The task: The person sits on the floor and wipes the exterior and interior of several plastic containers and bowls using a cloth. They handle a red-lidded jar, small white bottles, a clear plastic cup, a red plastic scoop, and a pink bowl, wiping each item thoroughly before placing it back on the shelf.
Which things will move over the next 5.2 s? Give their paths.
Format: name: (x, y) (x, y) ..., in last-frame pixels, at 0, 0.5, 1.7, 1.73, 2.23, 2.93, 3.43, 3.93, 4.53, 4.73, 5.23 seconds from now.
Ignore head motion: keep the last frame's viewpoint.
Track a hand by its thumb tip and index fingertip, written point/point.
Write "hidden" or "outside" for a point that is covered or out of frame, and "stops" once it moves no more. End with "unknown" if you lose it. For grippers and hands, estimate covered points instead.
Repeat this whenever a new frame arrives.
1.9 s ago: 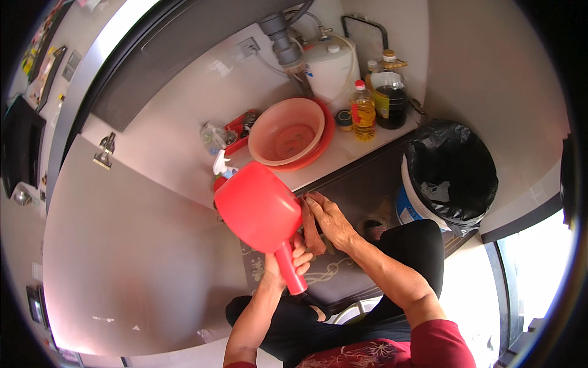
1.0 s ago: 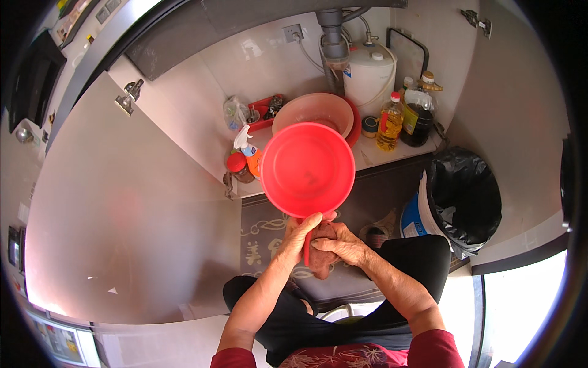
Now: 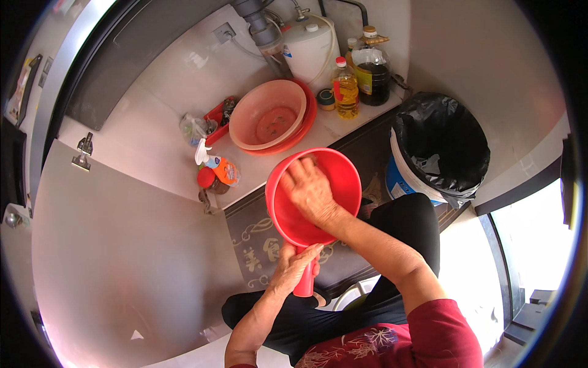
red plastic scoop: (312, 201) (297, 203) (307, 212) (306, 213) (297, 212) (278, 191) (306, 215) (300, 224) (227, 213) (232, 220) (260, 211)
brown cloth: (301, 171) (279, 203) (285, 203) (290, 193) (291, 237) (291, 202) (320, 161) (323, 170) (295, 233) (296, 241) (311, 255)
left hand: (320, 245)/(316, 243) (307, 245)/(303, 244) (311, 257)/(305, 249) (312, 258)/(304, 246) (305, 256)/(286, 229) (300, 240)/(254, 217) (301, 256)/(264, 228) (298, 272)/(301, 259) (267, 221)/(279, 207) (262, 225)/(279, 220) (274, 223)/(293, 225)
right hand: (292, 189)/(286, 172) (296, 206)/(290, 186) (284, 219)/(272, 202) (285, 213)/(273, 195) (286, 243)/(271, 227) (298, 235)/(286, 227) (311, 167)/(310, 158) (323, 161)/(307, 167) (278, 212)/(273, 209) (281, 250)/(284, 224) (286, 249)/(285, 241)

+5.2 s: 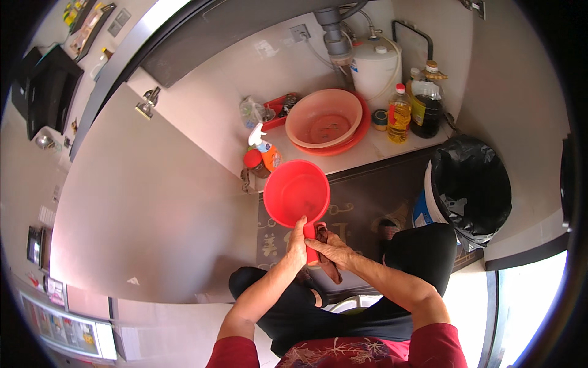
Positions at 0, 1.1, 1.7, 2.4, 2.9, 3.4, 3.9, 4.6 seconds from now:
red plastic scoop: (297, 197) (285, 206) (268, 225) (274, 199) stops
brown cloth: (326, 252) (341, 204) (326, 218) (346, 211) (356, 208) (347, 194) (320, 219) (337, 258)
pink plastic bowl: (323, 119) (323, 119) (323, 119) (321, 120) (321, 120) (323, 122) (331, 163) (345, 201)
left hand: (302, 216)/(319, 222) (296, 235)/(296, 232) (277, 246)/(274, 245) (322, 148)/(323, 149) (318, 131)/(321, 136) (296, 156)/(287, 148) (278, 215)/(270, 200) (289, 230)/(279, 229)
right hand: (306, 239)/(307, 234) (330, 213)/(332, 197) (313, 229)/(318, 217) (333, 222)/(336, 207) (344, 218)/(344, 201) (342, 200)/(342, 182) (312, 236)/(312, 220) (334, 266)/(330, 251)

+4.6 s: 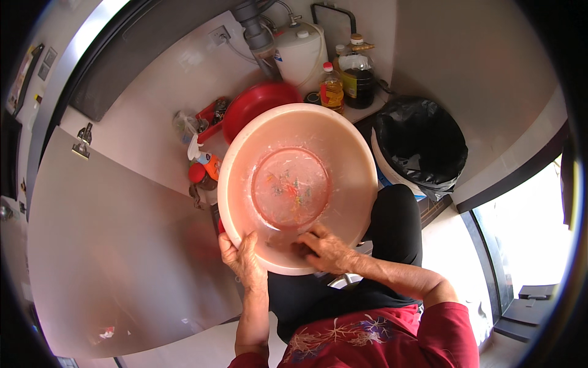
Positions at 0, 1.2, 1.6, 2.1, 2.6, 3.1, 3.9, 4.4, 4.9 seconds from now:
brown cloth: (308, 247) (304, 168) (262, 207) (319, 208) (277, 192) (284, 244) (247, 228) (258, 140) (321, 133)
pink plastic bowl: (298, 189) (302, 203) (318, 198) (307, 215) (320, 218) (304, 219) (312, 212) (301, 227) (304, 231)
left hand: (252, 234)/(241, 235) (251, 252)/(241, 232) (250, 254)/(241, 237) (250, 256)/(241, 235) (250, 259)/(243, 241) (255, 255)/(245, 239) (252, 255)/(244, 238) (253, 259)/(244, 240) (259, 257)/(249, 236)
right hand: (308, 255)/(299, 242) (306, 182)/(308, 168) (269, 232)/(263, 222) (319, 219)/(320, 208) (281, 219)/(278, 208) (292, 256)/(286, 248) (247, 244)/(237, 228) (262, 157)/(247, 143) (320, 146)/(315, 110)

